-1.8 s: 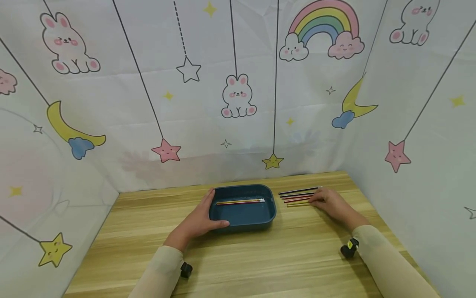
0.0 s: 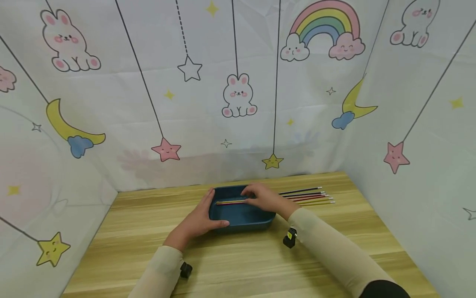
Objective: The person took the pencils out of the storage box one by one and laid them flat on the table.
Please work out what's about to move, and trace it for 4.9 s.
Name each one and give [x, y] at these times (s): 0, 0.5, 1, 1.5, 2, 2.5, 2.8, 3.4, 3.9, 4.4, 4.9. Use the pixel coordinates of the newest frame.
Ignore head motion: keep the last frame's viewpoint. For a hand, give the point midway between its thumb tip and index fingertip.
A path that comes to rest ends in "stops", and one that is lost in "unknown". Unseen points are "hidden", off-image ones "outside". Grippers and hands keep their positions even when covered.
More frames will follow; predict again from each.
red pencil: [238, 203] [238, 203] [238, 203] [238, 204] [238, 205] [238, 206] [238, 208] [240, 207] [240, 205] [246, 202] [258, 200]
right hand: [239, 199] [235, 202] [234, 203] [234, 205] [233, 206] [233, 207] [234, 207] [233, 206] [233, 204] [238, 201] [253, 198]

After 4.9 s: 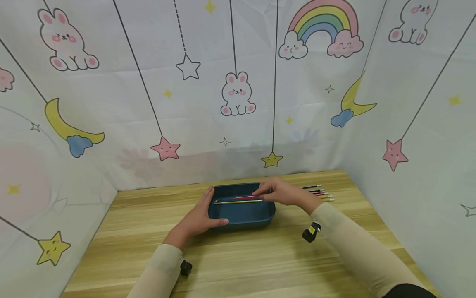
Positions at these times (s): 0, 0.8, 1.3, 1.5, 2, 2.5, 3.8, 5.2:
red pencil: [257, 198] [287, 195] [300, 195] [305, 196] [308, 198] [309, 203] stops
right hand: [252, 196] [282, 196] [293, 195] [297, 196] [302, 197] [304, 201] [302, 204] [278, 192]

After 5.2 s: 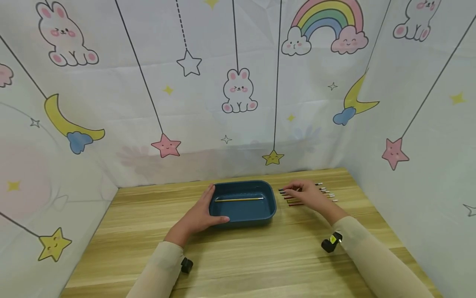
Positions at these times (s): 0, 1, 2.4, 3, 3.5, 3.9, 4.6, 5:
right hand: [279, 190] [245, 191] [233, 202] [232, 204] [233, 204] [233, 205] [232, 202] [236, 197]

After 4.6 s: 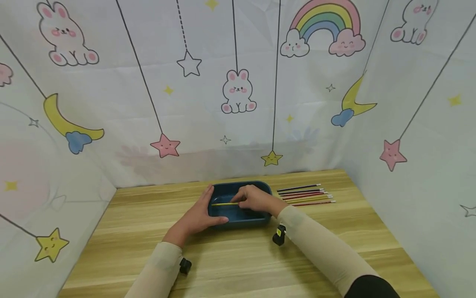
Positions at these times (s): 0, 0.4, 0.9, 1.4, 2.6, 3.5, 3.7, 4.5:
yellow pencil: [236, 203] [239, 197] [259, 196] [279, 193] [308, 199] [310, 204] [312, 206] [312, 208]
right hand: [231, 203] [235, 197] [255, 195] [274, 192] [303, 198] [306, 203] stops

